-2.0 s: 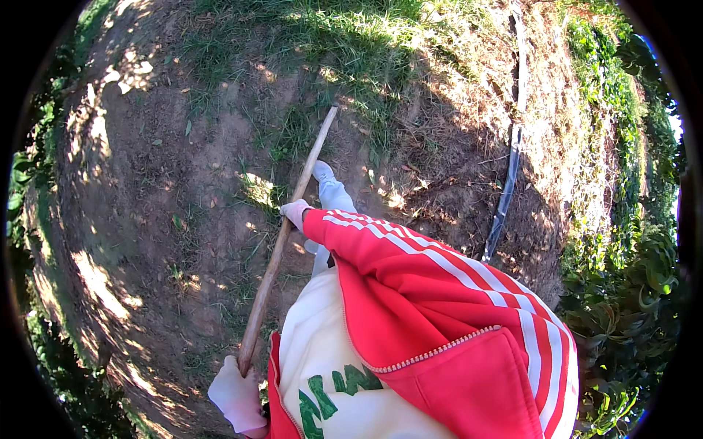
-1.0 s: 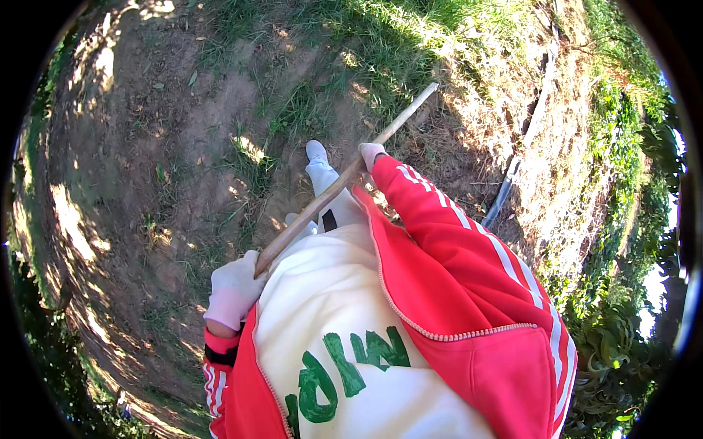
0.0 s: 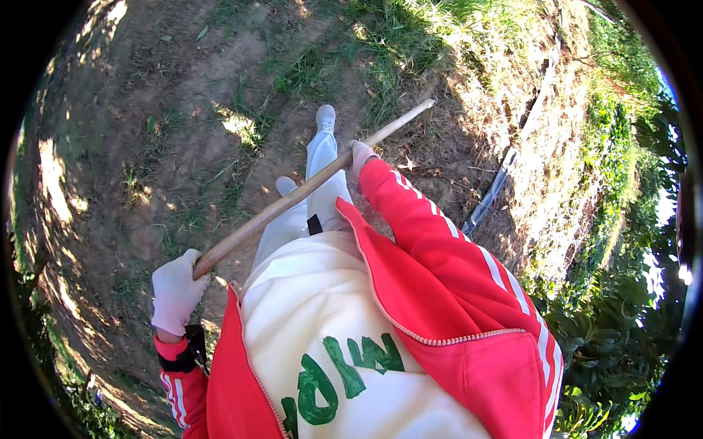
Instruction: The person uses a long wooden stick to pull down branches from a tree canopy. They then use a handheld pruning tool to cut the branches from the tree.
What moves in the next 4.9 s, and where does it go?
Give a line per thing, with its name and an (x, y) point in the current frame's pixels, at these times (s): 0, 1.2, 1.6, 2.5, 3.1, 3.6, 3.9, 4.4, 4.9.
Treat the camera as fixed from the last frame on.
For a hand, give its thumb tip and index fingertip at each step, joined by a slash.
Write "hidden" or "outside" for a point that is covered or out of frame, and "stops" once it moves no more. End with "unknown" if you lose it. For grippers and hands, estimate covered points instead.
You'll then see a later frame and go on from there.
long wooden-handled hoe: (314, 182) (355, 174) (398, 151) (407, 161) (385, 188) (411, 150) (373, 203) (396, 154) (385, 167)
left hand: (206, 274)/(198, 263) (309, 281)/(292, 280) (346, 253)/(332, 254) (359, 274)/(345, 276) (358, 312)/(342, 316) (373, 258)/(356, 257) (344, 335)/(331, 337) (341, 277)/(330, 272) (347, 275)/(342, 273)
right hand: (347, 142)/(345, 147) (355, 148)/(356, 154) (395, 125)/(393, 130) (402, 135)/(401, 141) (370, 164)/(370, 171) (406, 117)/(406, 124) (364, 169)/(365, 174) (393, 125)/(392, 128) (376, 151)/(377, 156)

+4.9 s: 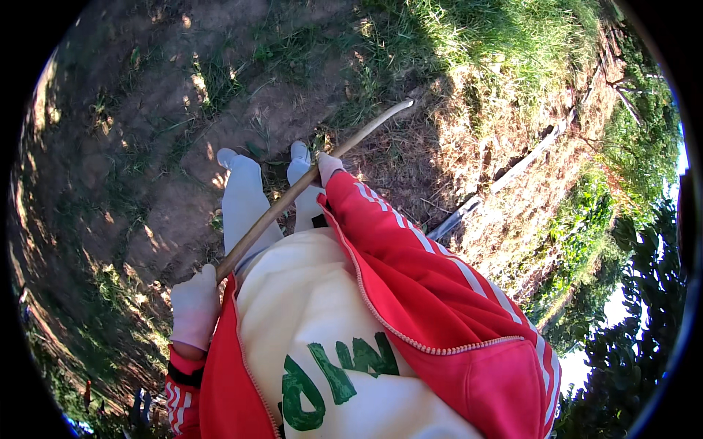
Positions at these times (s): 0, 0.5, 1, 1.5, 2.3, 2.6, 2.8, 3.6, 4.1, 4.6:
long wooden-handled hoe: (308, 178) (342, 157) (296, 187) (346, 162) (329, 158) (325, 161) (300, 180) (273, 142) (274, 80) (387, 36)
left hand: (214, 285)/(209, 281) (245, 253)/(230, 249) (224, 297)/(206, 297) (256, 262)/(250, 263) (236, 258)/(227, 255) (235, 267)/(228, 260) (204, 291)/(197, 286) (154, 208)/(153, 208) (118, 119)/(116, 114) (252, 58)/(233, 46)
right hand: (318, 155)/(318, 160) (357, 132)/(357, 138) (305, 163)/(308, 171) (349, 140)/(349, 144) (332, 135)/(333, 140) (326, 143)/(327, 150) (302, 158)/(305, 163) (300, 120)/(297, 124) (298, 73)/(293, 80) (396, 35)/(387, 39)

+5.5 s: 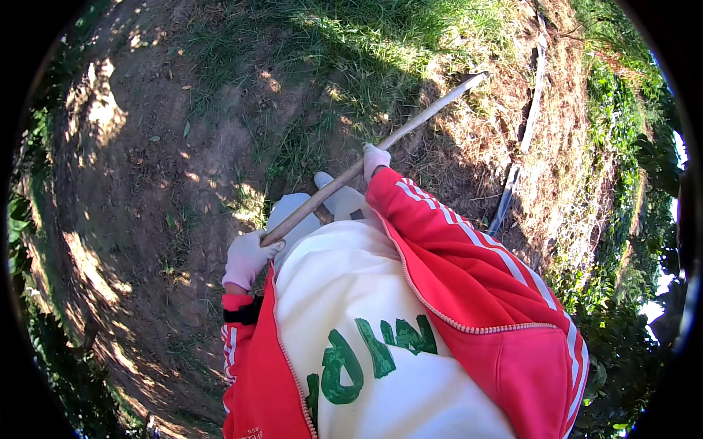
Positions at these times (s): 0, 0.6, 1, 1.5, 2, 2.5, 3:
long wooden-handled hoe: (365, 164) (302, 175) (368, 134) (303, 190) (375, 138) (292, 197) (362, 141)
left hand: (284, 246)/(269, 245) (226, 303)/(211, 307) (267, 249)/(253, 244) (230, 315)/(213, 310) (275, 245)/(260, 240) (230, 327)/(209, 325) (269, 251)/(253, 246)
right hand: (366, 145)/(365, 151) (289, 166)/(290, 170) (356, 125)/(355, 128) (300, 172)/(299, 175) (380, 119)/(376, 122) (293, 180)/(292, 183) (373, 117)/(371, 120)

